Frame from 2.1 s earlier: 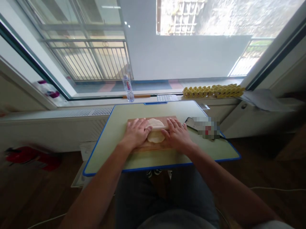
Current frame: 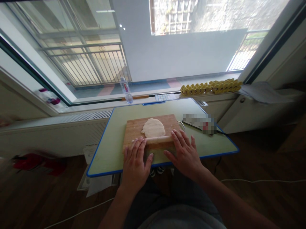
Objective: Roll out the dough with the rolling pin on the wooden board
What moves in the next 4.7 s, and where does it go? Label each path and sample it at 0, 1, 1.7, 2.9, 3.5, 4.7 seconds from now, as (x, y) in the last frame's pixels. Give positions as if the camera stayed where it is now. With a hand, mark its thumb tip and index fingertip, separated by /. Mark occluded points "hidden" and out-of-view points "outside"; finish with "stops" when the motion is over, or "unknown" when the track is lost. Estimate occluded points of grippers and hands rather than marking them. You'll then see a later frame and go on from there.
wooden rolling pin: (157, 139) (155, 136) (155, 130) (155, 131) (154, 127) (156, 134)
left hand: (150, 154)/(146, 139) (150, 144)/(146, 132) (148, 129)/(146, 124) (148, 132)/(146, 125) (148, 123)/(148, 120) (150, 138)/(146, 128)
right hand: (166, 150)/(170, 132) (160, 142)/(165, 128) (159, 126)/(161, 119) (160, 132)/(164, 122) (159, 124)/(161, 121) (162, 137)/(166, 124)

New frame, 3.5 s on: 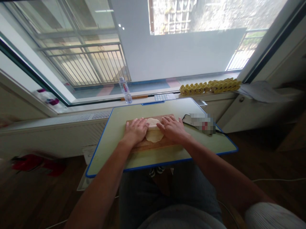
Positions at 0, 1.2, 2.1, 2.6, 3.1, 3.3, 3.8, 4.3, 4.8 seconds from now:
wooden rolling pin: (153, 127) (155, 134) (153, 125) (152, 123) (151, 121) (151, 120) stops
left hand: (148, 123)/(147, 120) (149, 138)/(145, 128) (147, 120)/(146, 117) (147, 117)/(147, 116) unknown
right hand: (158, 124)/(160, 121) (161, 137)/(165, 124) (156, 118)/(160, 116) (155, 116)/(156, 115) (154, 112)/(156, 112) (154, 109)/(157, 110) (154, 104)/(158, 108) stops

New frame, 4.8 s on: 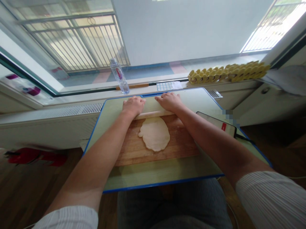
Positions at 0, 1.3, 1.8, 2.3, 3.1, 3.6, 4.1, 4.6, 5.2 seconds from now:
wooden rolling pin: (151, 114) (152, 117) (153, 118) (154, 124) (160, 147) (156, 126) (160, 145) (159, 136) (158, 129)
right hand: (156, 97)/(161, 100) (156, 100)/(162, 104) (157, 104)/(162, 106) (161, 117)/(161, 116) (170, 157)/(174, 135) (160, 119)/(165, 110) (168, 154)/(173, 133) (165, 139)/(169, 123) (161, 129)/(167, 116)

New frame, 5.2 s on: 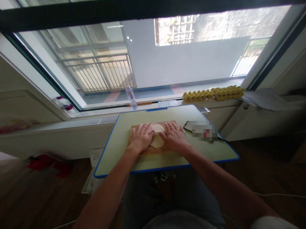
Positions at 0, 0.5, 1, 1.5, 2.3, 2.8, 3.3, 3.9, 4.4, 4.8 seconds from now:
wooden rolling pin: (158, 132) (157, 138) (163, 118) (163, 118) (163, 115) (162, 118) (161, 121) (161, 121) (163, 119) (160, 126)
flat round of dough: (157, 135) (156, 134) (156, 136) (157, 137) (156, 133) (153, 120) (152, 131) (154, 133) stops
left hand: (153, 131)/(151, 125) (149, 141)/(150, 136) (145, 116)/(143, 111) (153, 127)/(154, 124) (154, 120)/(153, 121) (145, 120)/(144, 120) (144, 127)/(145, 128) (148, 128)/(143, 131) (145, 130)/(144, 131) (140, 121)/(142, 122)
right hand: (160, 131)/(165, 123) (162, 143)/(163, 136) (164, 120)/(166, 122) (166, 120)/(167, 120) (157, 128)/(157, 125) (161, 124)/(156, 123) (166, 120)/(166, 117) (166, 121)/(166, 120) (168, 120)/(166, 118) (167, 127)/(165, 125)

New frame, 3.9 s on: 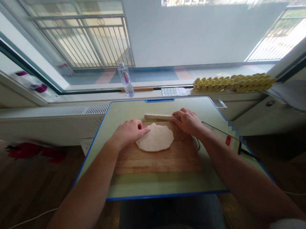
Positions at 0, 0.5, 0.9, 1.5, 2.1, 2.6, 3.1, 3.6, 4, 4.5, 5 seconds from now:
wooden rolling pin: (165, 117) (168, 115) (164, 128) (170, 135) (166, 129) (172, 140) (173, 142) (168, 132) (172, 144) (167, 129) (169, 132)
left hand: (148, 129)/(141, 132) (144, 131)/(143, 132) (137, 120)/(139, 120) (160, 131)/(160, 123) (158, 122)/(157, 116) (161, 142)/(160, 129) (161, 144)/(158, 130) (161, 126)/(158, 119) (160, 147)/(158, 131) (161, 123)/(159, 117) (160, 129)/(159, 121)
right hand: (173, 119)/(172, 116) (175, 119)/(172, 115) (176, 132)/(171, 127) (177, 142)/(177, 129) (169, 128)/(172, 118) (172, 153)/(176, 133) (173, 155)/(178, 135) (169, 133)/(174, 122) (174, 160)/(177, 138) (169, 130)/(174, 120) (167, 136)/(172, 123)

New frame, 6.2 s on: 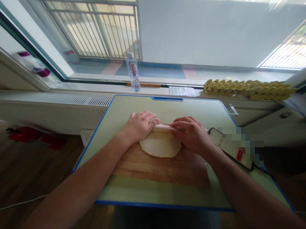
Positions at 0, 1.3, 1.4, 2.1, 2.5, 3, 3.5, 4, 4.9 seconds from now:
left hand: (157, 120)/(157, 117) (157, 129)/(159, 129) (157, 126)/(158, 126) (156, 133)/(157, 132) (157, 132)/(157, 132) (156, 128)/(156, 127) (157, 127)/(155, 126) (157, 130)/(155, 129) (157, 133)/(153, 132)
right hand: (171, 129)/(169, 127) (175, 133)/(175, 131) (176, 131)/(175, 129) (178, 134)/(179, 134) (178, 135)/(178, 135) (178, 130)/(177, 130) (178, 129)/(179, 130) (179, 133)/(179, 133) (179, 136)/(179, 136)

